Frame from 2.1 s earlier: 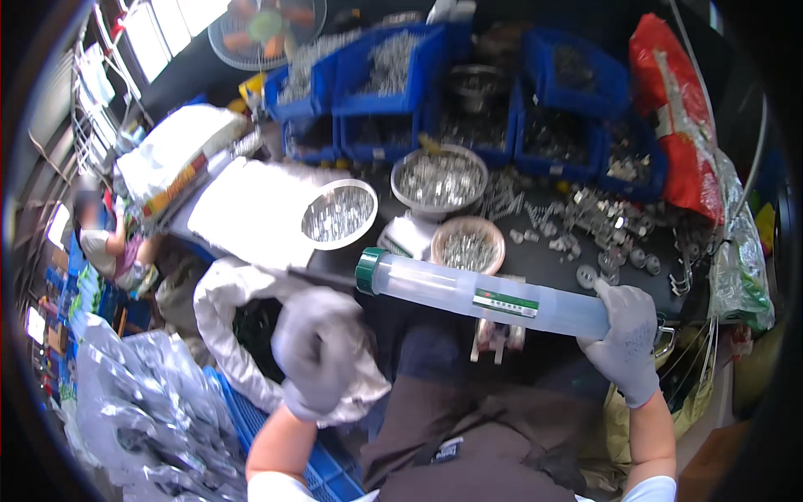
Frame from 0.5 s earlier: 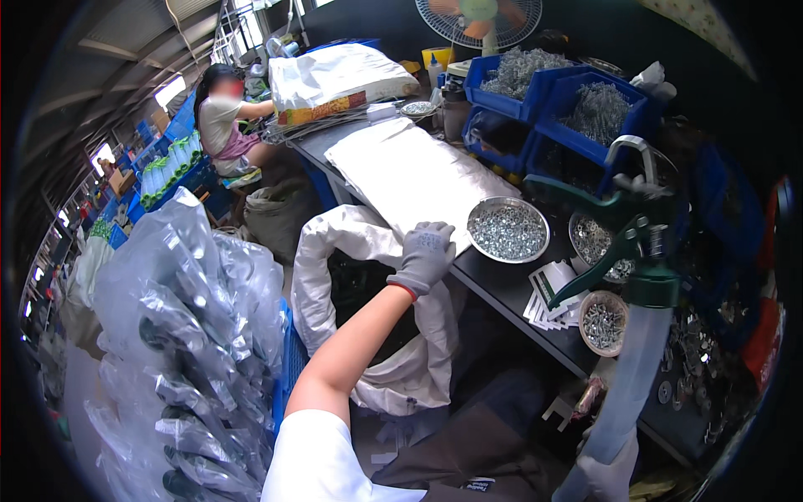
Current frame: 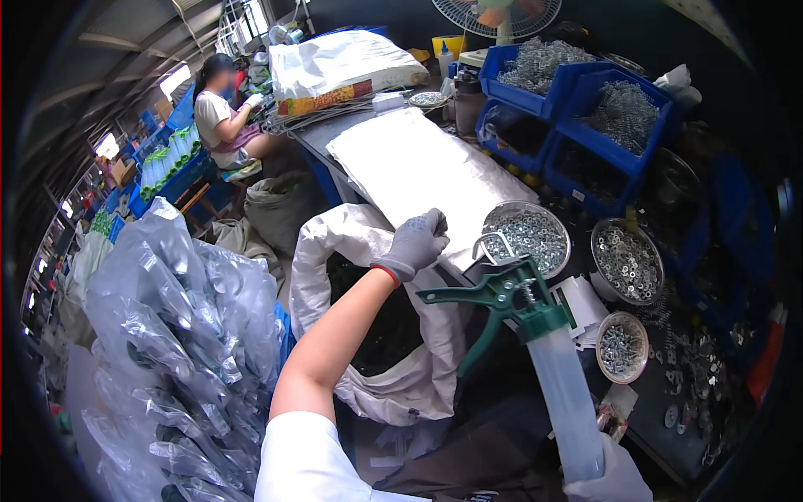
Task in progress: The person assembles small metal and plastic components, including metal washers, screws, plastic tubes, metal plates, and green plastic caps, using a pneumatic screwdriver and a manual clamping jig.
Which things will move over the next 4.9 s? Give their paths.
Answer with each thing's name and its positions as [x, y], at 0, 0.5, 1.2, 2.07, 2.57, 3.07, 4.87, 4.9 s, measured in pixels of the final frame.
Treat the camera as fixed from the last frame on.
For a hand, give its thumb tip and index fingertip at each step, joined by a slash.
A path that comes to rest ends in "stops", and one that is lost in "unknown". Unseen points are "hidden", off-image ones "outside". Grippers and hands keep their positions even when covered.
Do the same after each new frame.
caulking gun with translucent tube: [555, 358] [501, 339] [571, 322] [580, 343] [627, 364] [73, 296] hidden hidden
clear plastic bag: [420, 182] [420, 190] [426, 192] [594, 327] [631, 377] [105, 296] hidden hidden
left hand: [445, 238]/[442, 228] [416, 222]/[420, 226] [400, 225]/[404, 214] [629, 415]/[663, 399] outside/[662, 489] [46, 250]/[78, 217] [85, 286]/[59, 278] [97, 275]/[68, 260]
right hand: [562, 488]/[575, 434] [519, 416]/[521, 404] [630, 394]/[577, 389] [572, 457]/[628, 379] [659, 412]/[712, 376] [679, 353]/[693, 314] [637, 404]/[644, 378] [646, 402]/[650, 378]

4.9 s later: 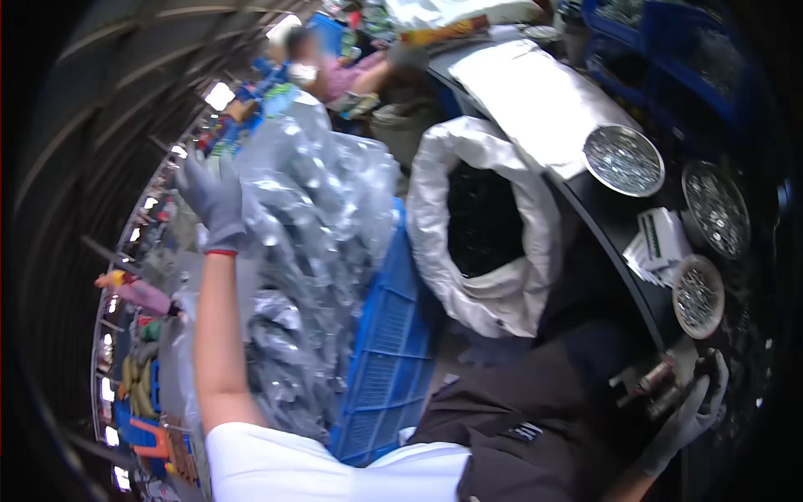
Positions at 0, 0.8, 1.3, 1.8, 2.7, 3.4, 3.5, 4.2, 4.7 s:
green plastic gun handle: hidden hidden [457, 225] [542, 230] [750, 308] [752, 359] hidden hidden [755, 297]
left hand: [231, 158]/[202, 149] [477, 268]/[472, 262] [468, 237]/[464, 243] [538, 256]/[533, 213] [738, 345]/[750, 307] [737, 382]/[746, 360] [748, 388]/[752, 374] unknown
right hand: [704, 380]/[716, 354] [680, 402]/[684, 390] [746, 344]/[751, 337] [730, 273]/[733, 277] [742, 356]/[742, 361] unknown

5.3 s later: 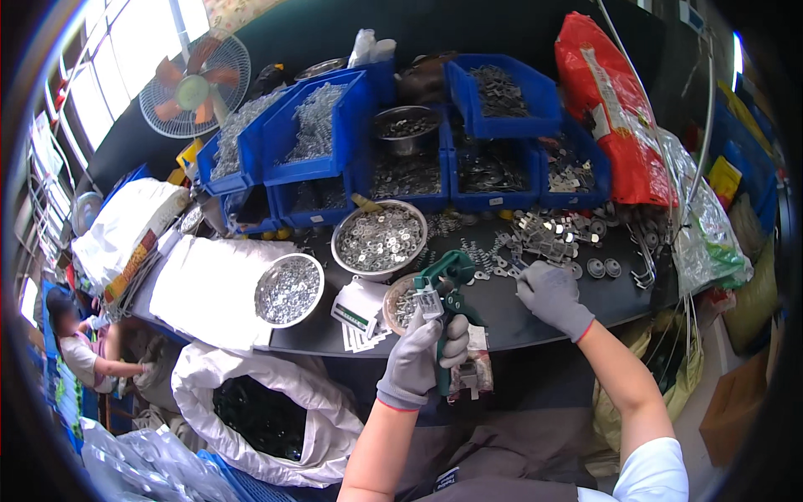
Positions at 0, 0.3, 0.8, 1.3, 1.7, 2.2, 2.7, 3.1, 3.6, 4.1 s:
green plastic gun handle: [444, 282] [533, 294] [589, 309] [584, 312] [565, 313] [515, 324] [434, 301] [417, 292] [439, 293] [466, 382]
small metal bracket: [429, 302] [505, 325] [547, 342] [545, 350] [528, 352] [495, 358] [454, 302] [451, 307] [468, 308] hidden
hooked metal rod: hidden hidden hidden [678, 337] [736, 340] [657, 380] [554, 334] [536, 332] [528, 335] hidden
left hand: [430, 326]/[449, 287] [513, 348]/[510, 301] [554, 358]/[541, 312] [552, 367]/[542, 316] [539, 370]/[525, 314] [502, 378]/[490, 318] [459, 325]/[448, 288] [452, 325]/[422, 279] [473, 328]/[437, 280] [482, 428]/[488, 381]
right hand: [518, 287]/[520, 284] [530, 300]/[528, 298] [580, 326]/[579, 317] [664, 362]/[661, 368] [697, 359]/[693, 358] [691, 332]/[711, 308] [610, 380]/[593, 362] [593, 376]/[570, 355] [560, 372]/[545, 350] [532, 369]/[521, 359]

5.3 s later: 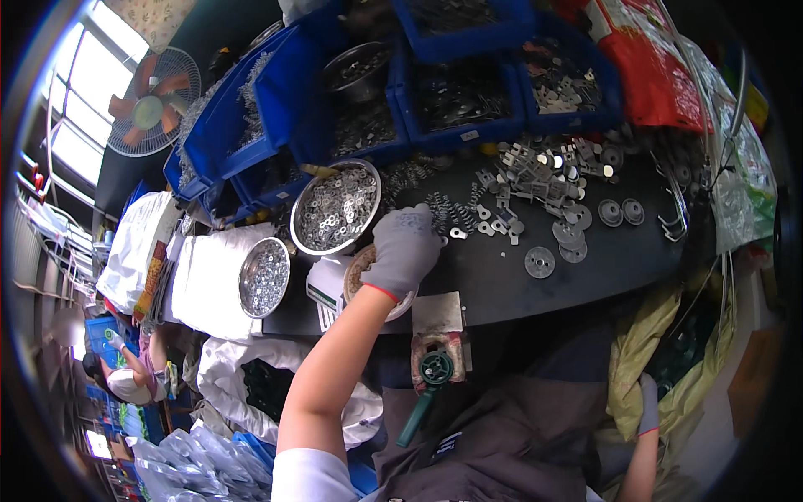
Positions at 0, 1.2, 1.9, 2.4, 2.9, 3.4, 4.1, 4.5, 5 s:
round metal disc with holes: [540, 261] [540, 261] [441, 371] [437, 366] stops
black pneumatic screwdriver: [695, 235] [695, 235] [695, 235] [701, 228] [704, 222] [637, 328] [517, 431] [572, 379] [546, 356]
small silver screw: hidden hidden hidden hidden hidden hidden [397, 387] [421, 397] [436, 360]
left hand: [435, 234]/[423, 222] [458, 394]/[428, 331] [463, 387]/[448, 334] [443, 385]/[425, 325] [395, 278]/[390, 275] [388, 324]/[392, 310] [413, 382]/[424, 366] [398, 414]/[404, 393] [452, 410]/[455, 371]
right hand: [634, 376]/[626, 372] [469, 398]/[455, 385] [465, 393]/[451, 382] [602, 324]/[614, 290] [687, 247]/[713, 229] [637, 350]/[650, 254] [529, 470]/[580, 323] [648, 372]/[628, 261] [554, 369]/[574, 277]

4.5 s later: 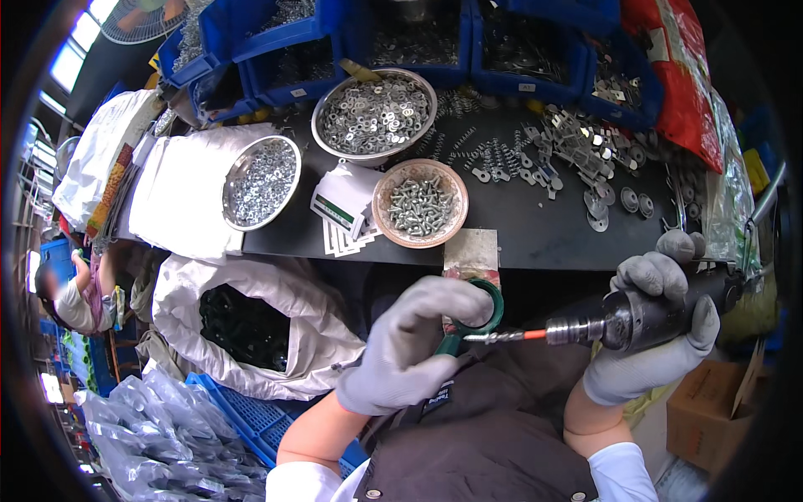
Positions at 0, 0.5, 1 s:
black pneumatic screwdriver: [652, 316] [637, 299] [596, 292]
small silver screw: [484, 338] [482, 299] [476, 295]
left hand: [455, 358]/[476, 331] [471, 358]/[483, 315] [477, 363]/[488, 318]
right hand: [715, 308]/[695, 230] [650, 303]/[649, 233] [564, 296]/[588, 230]

